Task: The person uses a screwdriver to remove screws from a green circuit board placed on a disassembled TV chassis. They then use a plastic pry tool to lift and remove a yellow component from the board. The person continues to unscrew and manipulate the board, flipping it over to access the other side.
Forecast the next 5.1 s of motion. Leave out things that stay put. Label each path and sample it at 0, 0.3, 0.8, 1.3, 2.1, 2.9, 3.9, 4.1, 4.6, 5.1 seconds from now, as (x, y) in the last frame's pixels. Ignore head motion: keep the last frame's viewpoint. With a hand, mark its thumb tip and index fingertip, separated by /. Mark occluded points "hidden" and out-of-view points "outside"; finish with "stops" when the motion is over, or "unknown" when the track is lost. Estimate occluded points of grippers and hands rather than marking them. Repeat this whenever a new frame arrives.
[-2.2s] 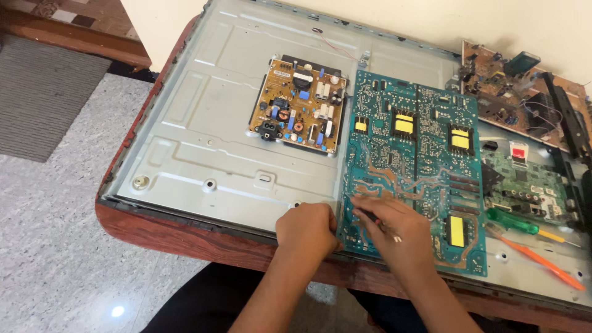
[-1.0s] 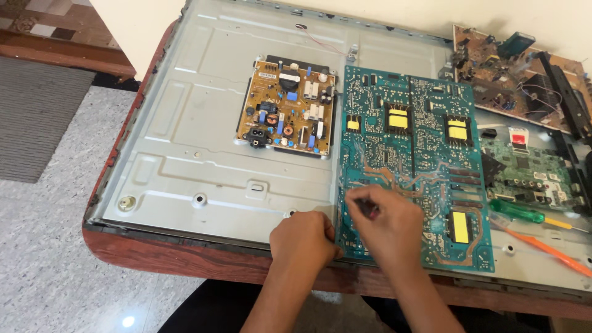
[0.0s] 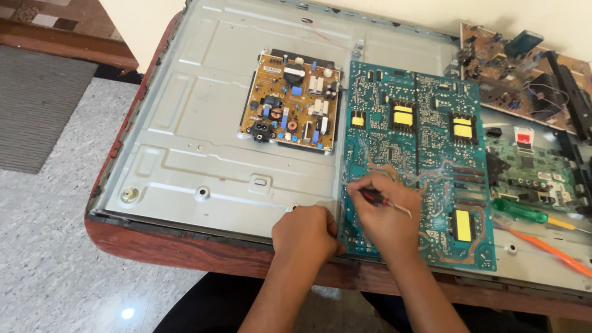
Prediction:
red and black screwdriver: (378, 199) (380, 193) (378, 194) (376, 208) (380, 205) (382, 210) (374, 200) (375, 221) (371, 220) (406, 204)
right hand: (352, 188)/(356, 185) (353, 184)/(357, 181) (351, 188)/(354, 186) (353, 191)/(357, 189) (351, 189)/(354, 185) (354, 197)/(357, 194) (353, 189)/(356, 186) (353, 203)/(358, 202) (351, 208)/(355, 203) (374, 203)/(373, 191)

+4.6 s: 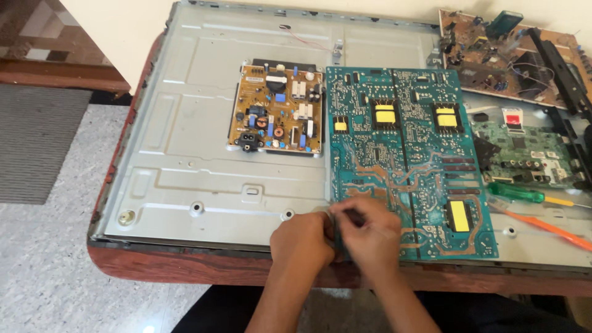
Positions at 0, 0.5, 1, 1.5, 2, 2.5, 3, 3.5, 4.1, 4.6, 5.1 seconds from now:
red and black screwdriver: (359, 219) (392, 200) (387, 206) (380, 210) (374, 173) (371, 170) (369, 188) (362, 168) (348, 166) (339, 160) (339, 160)
left hand: (332, 253)/(329, 238) (339, 264)/(326, 244) stops
right hand: (338, 209)/(341, 205) (362, 202)/(359, 191) (352, 201)/(354, 193) (347, 201)/(347, 192) (342, 172)/(345, 168) (343, 171)/(344, 171) (336, 180)/(342, 177) (338, 182)/(345, 177) (335, 182)/(343, 170) (335, 177)/(341, 163) (336, 176)/(340, 165)

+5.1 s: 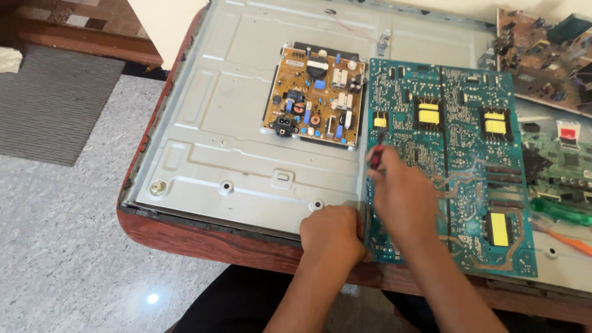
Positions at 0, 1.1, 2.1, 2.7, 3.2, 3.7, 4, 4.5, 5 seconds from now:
red and black screwdriver: (377, 154) (375, 166) (384, 162) (375, 155) (380, 166) (378, 161) (375, 157) (482, 131) outside
right hand: (372, 172)/(378, 160) (369, 173)/(376, 163) (371, 173)/(380, 163) (373, 177)/(382, 169) (373, 174)/(380, 164) (375, 178)/(383, 167) (372, 175)/(379, 162) (435, 150)/(458, 140) outside

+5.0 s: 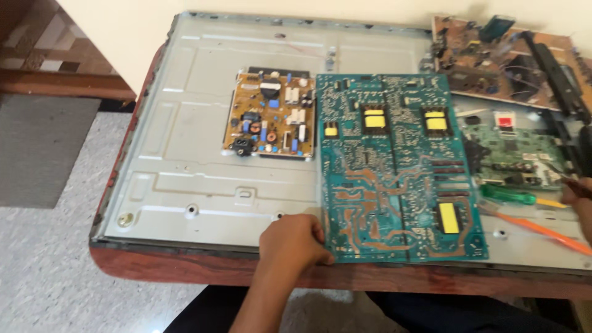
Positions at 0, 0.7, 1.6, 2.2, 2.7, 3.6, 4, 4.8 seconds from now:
red and black screwdriver: (574, 185) (553, 215) (417, 191) (415, 193) hidden hidden hidden hidden
orange toothbrush: (539, 229) (535, 223) (418, 206) (420, 210) (371, 210) (359, 234) (361, 234) (389, 207)
left hand: (329, 265)/(316, 245) (329, 267)/(316, 249) (331, 266)/(317, 251) (330, 268)/(317, 252) (332, 267)/(314, 263) (334, 265)/(304, 261) (334, 264)/(305, 262) (331, 263)/(306, 272)
right hand: (547, 200)/(565, 193) (539, 233)/(548, 222) (404, 195)/(405, 180) (397, 192)/(401, 186) (358, 222)/(355, 202) (353, 239)/(354, 222) (362, 243)/(356, 226) (368, 226)/(365, 208)

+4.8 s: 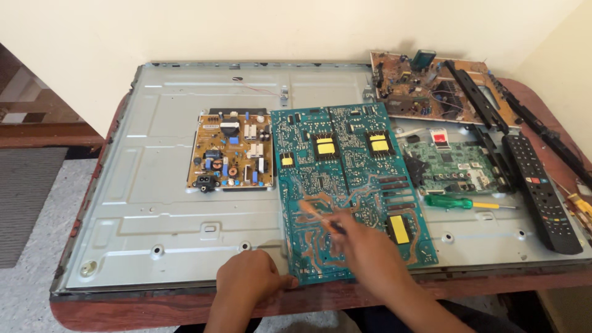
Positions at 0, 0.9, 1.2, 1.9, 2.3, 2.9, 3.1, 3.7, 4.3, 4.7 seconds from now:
red and black screwdriver: hidden (321, 254) (345, 234) (482, 208) (481, 209) (487, 208) (512, 193) (456, 198) (435, 219) (414, 225)
orange toothbrush: (334, 225) (316, 256) (338, 232) (470, 206) (473, 211) (474, 212) (487, 229) stops
large teal circuit board: (347, 190) (347, 187) (348, 187) (346, 186) (346, 188) (346, 187) (346, 186) (345, 187) (345, 182) (331, 188)
left hand: (295, 284)/(272, 296) (297, 284)/(274, 293) (298, 284)/(274, 292) (296, 282)/(273, 292) (297, 284)/(269, 290) (296, 284)/(271, 290) (294, 287)/(273, 286) (289, 284)/(277, 275) (292, 259)/(297, 229) (339, 269)/(352, 252)
right hand: (325, 243)/(322, 227) (319, 260)/(315, 244) (337, 242)/(331, 225) (475, 216)/(477, 203) (470, 218)/(471, 205) (477, 216)/(479, 201) (492, 202)/(501, 194) (428, 205)/(428, 195) (413, 228)/(411, 218) (398, 236)/(404, 223)

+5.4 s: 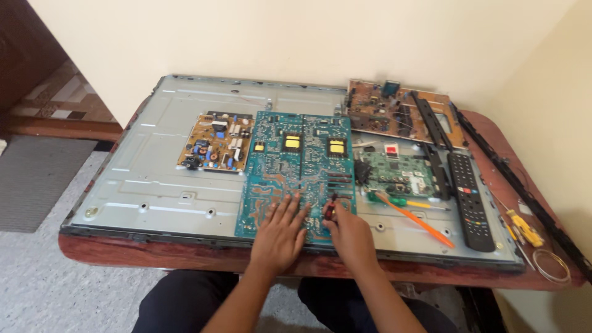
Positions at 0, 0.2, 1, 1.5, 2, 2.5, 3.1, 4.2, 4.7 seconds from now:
left hand: (306, 230)/(307, 202) (303, 231)/(305, 202) (302, 230)/(304, 202) (301, 229)/(303, 201) (301, 231)/(303, 203) (301, 232)/(304, 203) (300, 232)/(303, 203) (309, 230)/(309, 200) (319, 235)/(307, 194)

